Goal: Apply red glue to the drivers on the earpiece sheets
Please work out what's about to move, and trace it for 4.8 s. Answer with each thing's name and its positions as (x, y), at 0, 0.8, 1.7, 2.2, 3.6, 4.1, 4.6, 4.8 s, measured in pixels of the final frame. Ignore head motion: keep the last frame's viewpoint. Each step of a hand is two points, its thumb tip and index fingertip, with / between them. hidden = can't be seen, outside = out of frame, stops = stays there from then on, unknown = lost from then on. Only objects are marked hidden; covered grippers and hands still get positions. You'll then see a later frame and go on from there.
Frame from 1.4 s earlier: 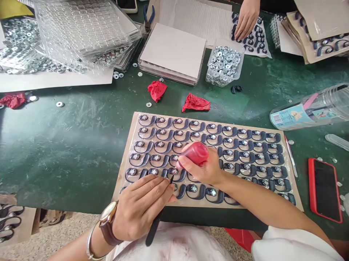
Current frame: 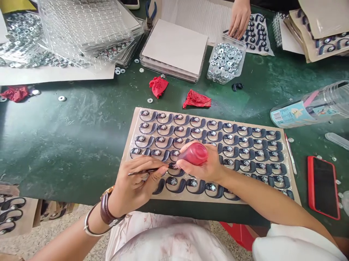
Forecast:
red glue squeeze bottle: (194, 154) (200, 172) (197, 171) (202, 170) (224, 178) (224, 176) (225, 171) (227, 171)
black tweezers: (151, 170) (155, 233) (157, 231) (152, 218) (185, 231) (187, 231) (187, 231) (185, 227)
left hand: (164, 169)/(167, 170) (168, 215)/(173, 208) (168, 212)/(174, 205) (166, 203)/(173, 202) (197, 216)/(200, 208) (195, 216)/(200, 206) (195, 214)/(200, 205) (194, 211)/(200, 204)
right hand: (177, 164)/(183, 160) (184, 178)/(188, 169) (180, 176)/(185, 171) (185, 174)/(191, 176) (207, 183)/(210, 175) (208, 180)/(211, 176) (209, 174)/(211, 177) (211, 172)/(214, 178)

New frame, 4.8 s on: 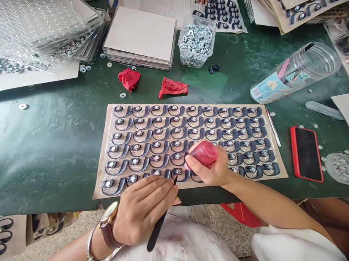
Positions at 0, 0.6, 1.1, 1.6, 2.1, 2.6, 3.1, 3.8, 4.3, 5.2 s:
red glue squeeze bottle: (203, 154) (201, 159) (203, 138) (195, 138) (197, 134) (196, 133) (199, 133) (200, 135) (214, 130) (219, 78)
black tweezers: (162, 217) (153, 190) (160, 204) (166, 194) (166, 195) (165, 194) (163, 190) (156, 177) (151, 168) (170, 172)
left hand: (174, 199)/(178, 192) (168, 182)/(175, 182) (171, 188)/(177, 180) (174, 181)/(178, 173) (174, 181)/(179, 172) (173, 180)/(178, 172) (172, 177)/(178, 170) (168, 168)/(178, 163) (167, 161)/(173, 161) (168, 159)/(176, 156)
right hand: (186, 158)/(192, 164) (182, 166)/(188, 167) (185, 151)/(193, 152) (179, 147)/(183, 144) (181, 143)/(187, 141) (181, 140)/(186, 141) (183, 140)/(187, 141) (183, 143)/(188, 147) (195, 142)/(198, 140) (188, 91)/(184, 93)

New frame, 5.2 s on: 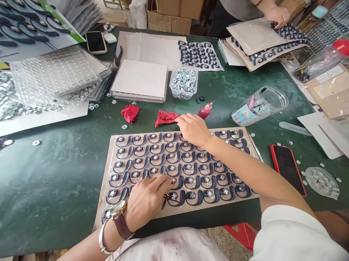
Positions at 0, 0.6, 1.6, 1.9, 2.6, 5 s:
black tweezers: (168, 197) (170, 198) (168, 198) (168, 199) (169, 200) (22, 198)
crumpled bright red cloth: (130, 113) (130, 113) (183, 183) (185, 182) (178, 177) (149, 111)
stained red cloth: (166, 118) hidden (179, 113) stops
cardboard sheet of black earpieces: (182, 172) (182, 172) (182, 172) (182, 172) (182, 172) (146, 172)
left hand: (165, 185)/(172, 181) (169, 186)/(174, 182) (169, 188)/(173, 182) (170, 187)/(173, 183) (169, 189)/(174, 182) (50, 198)/(62, 191)
right hand: (180, 123)/(177, 123) (173, 114)/(169, 114) (180, 182)/(174, 182) (183, 181)/(177, 182) (178, 174)/(178, 177) (223, 144)/(219, 136)

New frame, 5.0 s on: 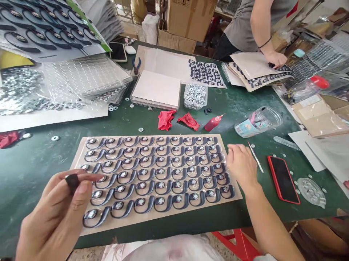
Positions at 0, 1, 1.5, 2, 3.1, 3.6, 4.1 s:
red glue squeeze bottle: (213, 123) (172, 102) (149, 122) (150, 123) (151, 120) (152, 121) (149, 123)
black tweezers: (73, 183) (125, 154) (131, 156) (133, 156) (127, 151) (117, 146) (114, 138)
cardboard sheet of black earpieces: (155, 175) (152, 166) stops
left hand: (95, 185)/(100, 180) (125, 156)/(132, 145) (131, 157)/(138, 149) (132, 158)/(139, 151) (126, 152)/(135, 146) (124, 143)/(130, 139) (122, 138)/(127, 135)
right hand: (230, 151)/(226, 144) (163, 100)/(165, 106) (136, 124)/(141, 125) (137, 126)/(143, 129) (139, 121)/(147, 129) (139, 122)/(147, 130) (136, 126)/(142, 130)

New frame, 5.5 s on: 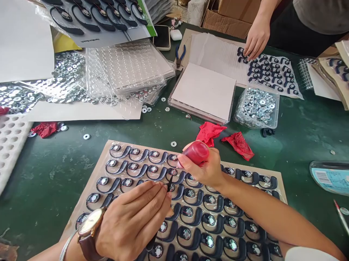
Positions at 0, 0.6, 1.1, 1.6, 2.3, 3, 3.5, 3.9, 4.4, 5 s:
red glue squeeze bottle: (195, 154) (196, 155) (195, 156) (189, 160) (191, 177) (192, 170) (196, 170) (192, 174) (198, 170) (199, 169)
black tweezers: (163, 203) (162, 207) (151, 197) (142, 183) (155, 231) (156, 231) (149, 228) (143, 212) (143, 211) (140, 242)
left hand: (159, 220)/(172, 201) (158, 214)/(171, 199) (156, 194)/(168, 189) (154, 180)/(162, 178) (154, 241)/(166, 222) (151, 237)/(166, 220) (150, 226)/(166, 216) (151, 207)/(162, 204) (148, 207)/(160, 202) (144, 238)/(159, 226)
right hand: (179, 157)/(184, 162) (179, 157)/(185, 165) (179, 160)/(184, 167) (173, 169)/(181, 163) (173, 186)/(180, 178) (175, 177)/(180, 172) (178, 175)/(183, 174) (175, 183)/(182, 181) (179, 177)/(186, 174) (185, 181)/(188, 179)

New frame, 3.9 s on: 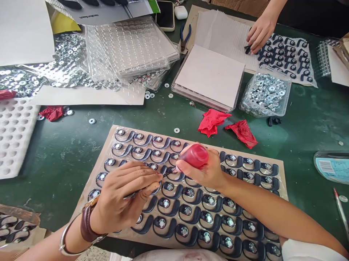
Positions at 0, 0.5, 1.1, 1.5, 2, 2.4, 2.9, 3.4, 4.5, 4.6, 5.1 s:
red glue squeeze bottle: (194, 157) (200, 153) (201, 151) (192, 174) (191, 175) (191, 172) (196, 173) (191, 178) (225, 133) stops
black tweezers: (147, 187) (146, 186) (145, 211) (155, 229) (156, 234) (156, 233) (150, 225) (142, 212) (193, 171) (195, 174) (195, 175)
left hand: (154, 184)/(165, 181) (151, 184)/(163, 180) (148, 208)/(161, 199) (151, 241)/(164, 220) (148, 245)/(166, 223) (149, 237)/(165, 222) (149, 225)/(163, 215) (149, 207)/(159, 204) (192, 179)/(201, 168) (192, 182)/(201, 169) (194, 184)/(203, 170)
right hand: (177, 164)/(183, 163) (181, 158)/(187, 156) (187, 160)/(189, 160) (174, 185)/(181, 177) (173, 184)/(181, 176) (174, 180)/(180, 175) (178, 180)/(182, 183) (172, 188)/(180, 183) (209, 136)/(210, 133) (207, 137)/(209, 133) (207, 136)/(210, 140)

